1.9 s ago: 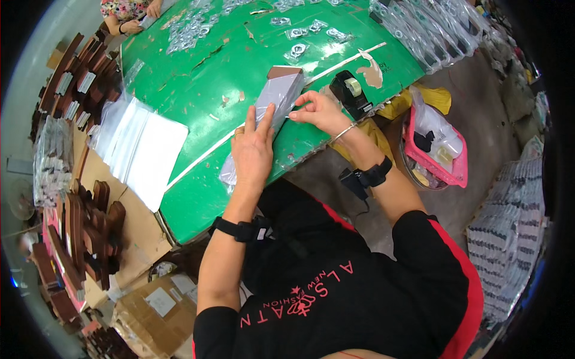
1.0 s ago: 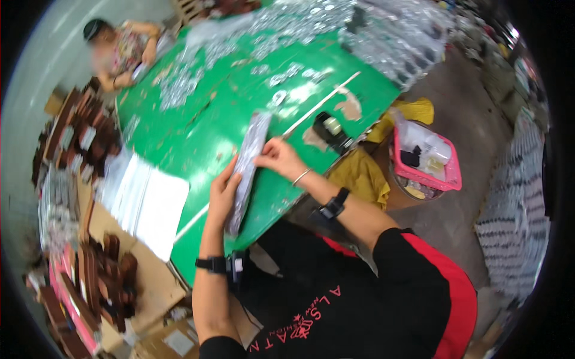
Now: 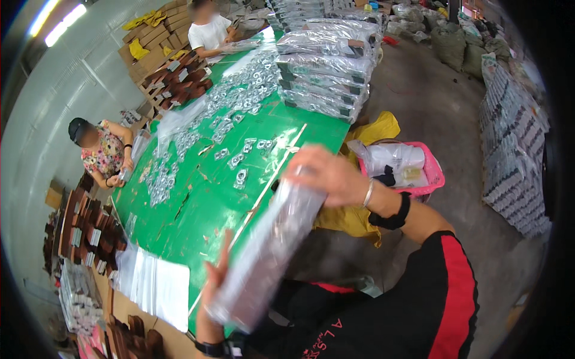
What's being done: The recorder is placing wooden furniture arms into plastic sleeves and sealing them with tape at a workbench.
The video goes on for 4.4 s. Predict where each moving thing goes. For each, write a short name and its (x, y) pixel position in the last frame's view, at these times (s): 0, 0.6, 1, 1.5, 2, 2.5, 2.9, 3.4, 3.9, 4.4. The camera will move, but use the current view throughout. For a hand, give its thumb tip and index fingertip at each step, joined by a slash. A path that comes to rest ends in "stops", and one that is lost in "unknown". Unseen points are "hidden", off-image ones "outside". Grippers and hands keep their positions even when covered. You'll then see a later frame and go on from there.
plastic-wrapped wooden arm bundle: (268, 250) (328, 36) (294, 47) hidden hidden hidden hidden hidden hidden hidden
left hand: (223, 260)/(240, 239) (216, 273)/(217, 258) (200, 316)/(198, 303) outside outside outside outside outside outside outside
right hand: (311, 195)/(286, 177) (351, 64)/(342, 47) (325, 69)/(318, 43) (251, 250)/(237, 248) (226, 298)/(216, 297) (230, 306)/(220, 305) (233, 300)/(225, 299) (234, 299)/(227, 298) (231, 295)/(225, 294) (201, 348)/(206, 353)

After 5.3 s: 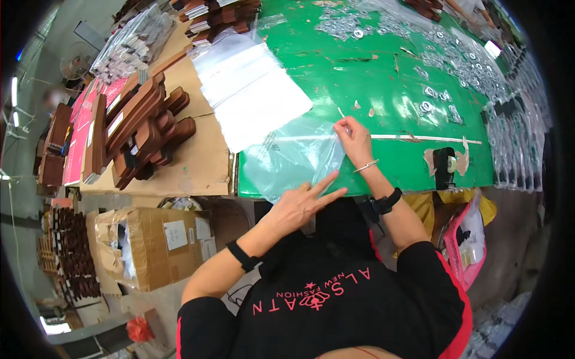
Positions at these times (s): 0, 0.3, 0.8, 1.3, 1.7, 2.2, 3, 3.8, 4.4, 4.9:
small clear plastic sheet: (292, 157) (309, 157) (307, 159) (290, 157) (290, 157) (290, 157) (290, 157) (303, 160) (310, 146) (316, 122)
brown wooden arm with white label: (93, 136) (93, 136) (93, 136) (96, 125) (98, 135) (90, 73) (334, 126) (303, 120) (316, 114) (308, 155)
brown wooden arm: (102, 137) (102, 137) (102, 137) (105, 124) (108, 135) (100, 76) (339, 134) (295, 132) (305, 165) (305, 165)
left hand: (314, 203)/(343, 188) (314, 174)/(319, 147) (314, 173)/(314, 138) (118, 127)/(85, 114) (112, 140)/(84, 128) (103, 81)/(98, 68) (323, 191)/(354, 144) (337, 179)/(334, 155) (319, 168)/(316, 163) (210, 140)/(208, 135)
right hand: (335, 127)/(337, 127) (354, 118)/(358, 118) (320, 133)/(312, 116) (330, 139)/(321, 115) (333, 144)/(326, 124) (328, 140)/(321, 122) (369, 171)/(295, 183) (337, 157)/(341, 121) (350, 154)/(356, 117) (337, 176)/(340, 141)

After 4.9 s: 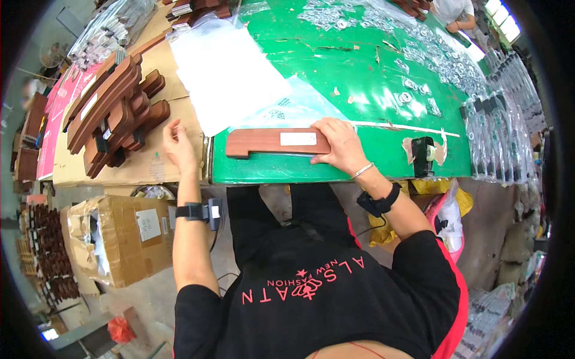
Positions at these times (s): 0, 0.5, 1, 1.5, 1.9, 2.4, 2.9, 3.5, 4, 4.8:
small clear plastic sheet: (292, 108) (305, 114) (280, 152) (296, 163) stops
brown wooden arm with white label: (283, 141) (330, 81) (275, 126) (283, 149) (286, 147) (290, 151) (290, 152) (290, 153) (290, 152) (287, 146)
clear printed plastic sleeve: hidden hidden hidden (230, 75) (232, 83) (234, 90) (231, 84) (231, 73) (235, 77) (232, 80)
left hand: (182, 127)/(180, 121) (293, 103)/(283, 86) (287, 181)/(294, 175) (239, 103)/(231, 93) (234, 91)/(230, 93) (202, 84)/(193, 75) (192, 62)/(193, 60) (215, 101)/(222, 95) (216, 94)/(218, 92) (241, 108)/(237, 107)
right hand: (312, 162)/(316, 127) (340, 131)/(358, 102) (314, 161)/(317, 116) (322, 161)/(311, 123) (319, 145)/(319, 107) (328, 142)/(329, 113) (331, 134)/(331, 110) (330, 132)/(328, 111) (329, 133)/(326, 113) (326, 138)/(323, 118)

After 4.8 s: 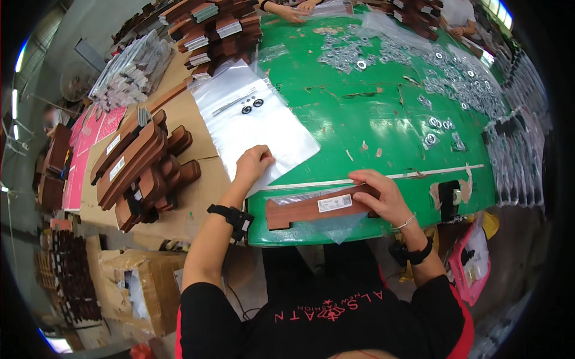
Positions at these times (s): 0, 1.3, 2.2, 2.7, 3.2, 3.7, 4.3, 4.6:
small clear plastic sheet: (332, 226) (332, 226) (314, 217) (334, 230) hidden hidden hidden hidden
brown wooden arm with white label: (321, 206) (318, 202) (322, 223) (339, 240) (308, 220) (315, 200) (299, 169) (311, 171)
brown wooden arm: hidden hidden (321, 222) (338, 234) (301, 229) (308, 210) (299, 184) (310, 183)
clear printed plastic sleeve: (261, 135) (255, 213) (214, 206) (238, 198) (287, 213) (314, 207) (288, 129) (305, 179)
left hand: (272, 162)/(268, 161) (222, 222)/(223, 216) (181, 226)/(184, 221) (242, 196)/(218, 175) (334, 250)/(331, 221) (329, 282)/(343, 255) (315, 197)/(293, 160) (323, 207)/(313, 188)
right hand: (358, 197)/(354, 177) (301, 208)/(304, 194) (347, 225)/(337, 198) (369, 251)/(362, 218) (325, 241)/(319, 230) (324, 228)/(327, 195) (314, 201)/(316, 169) (349, 220)/(339, 197)

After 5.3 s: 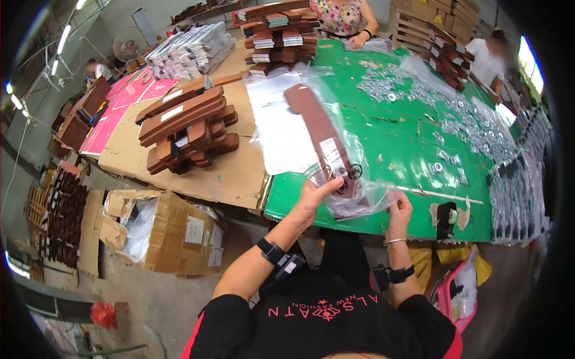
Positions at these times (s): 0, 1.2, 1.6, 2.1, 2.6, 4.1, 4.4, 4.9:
brown wooden arm with white label: (322, 139) (310, 164) (312, 163) (330, 154) (330, 154) (330, 154) (333, 180) (339, 175)
brown wooden arm: (319, 144) (308, 173) (309, 171) (326, 167) (326, 167) (326, 167) (336, 192) (341, 187)
clear printed plastic sleeve: (332, 157) (318, 175) (329, 176) (351, 174) (349, 179) (335, 181) (337, 174) (343, 168)
left hand: (341, 181)/(340, 170) (326, 164)/(330, 165) (327, 164)/(329, 165) (324, 204)/(321, 194) (273, 199)/(277, 194) (286, 155)/(290, 146) (305, 200)/(293, 157) (311, 189)/(307, 172)
right hand: (384, 196)/(385, 199) (365, 186)/(368, 176) (386, 194)/(394, 180) (414, 188)/(424, 176) (427, 199)/(448, 183) (393, 172)/(390, 160) (393, 172)/(389, 163) (400, 163)/(395, 154)

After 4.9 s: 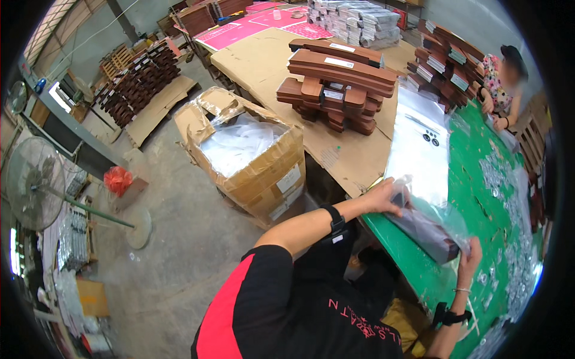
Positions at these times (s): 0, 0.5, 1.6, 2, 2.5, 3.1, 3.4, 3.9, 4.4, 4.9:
brown wooden arm with white label: (425, 223) (428, 209) (421, 210) stops
brown wooden arm: (420, 233) (422, 216) (414, 217) stops
clear printed plastic sleeve: (431, 219) (421, 224) (426, 246) (418, 244) (421, 241) (421, 242) (416, 244) (412, 239) (417, 240) (399, 227)
small packet of metal washers: (482, 278) hidden (476, 273) (468, 291) (440, 258) (388, 209) stops
left hand: (398, 217)/(406, 200) (403, 193)/(407, 191) (419, 268)/(438, 268) (439, 289)/(442, 292) (445, 296)/(448, 296) (423, 259)/(428, 259) (417, 264)/(425, 263) (420, 266)/(430, 265) (420, 267)/(431, 266) (411, 269)/(419, 261)
right hand: (466, 250)/(469, 239) (442, 261)/(443, 255) (471, 273)/(475, 272) (460, 294)/(461, 295) (435, 272)/(435, 258) (462, 277)/(461, 265) (469, 261)/(481, 254) (451, 260)/(455, 259) (466, 258)/(466, 257) (433, 225)/(438, 227)

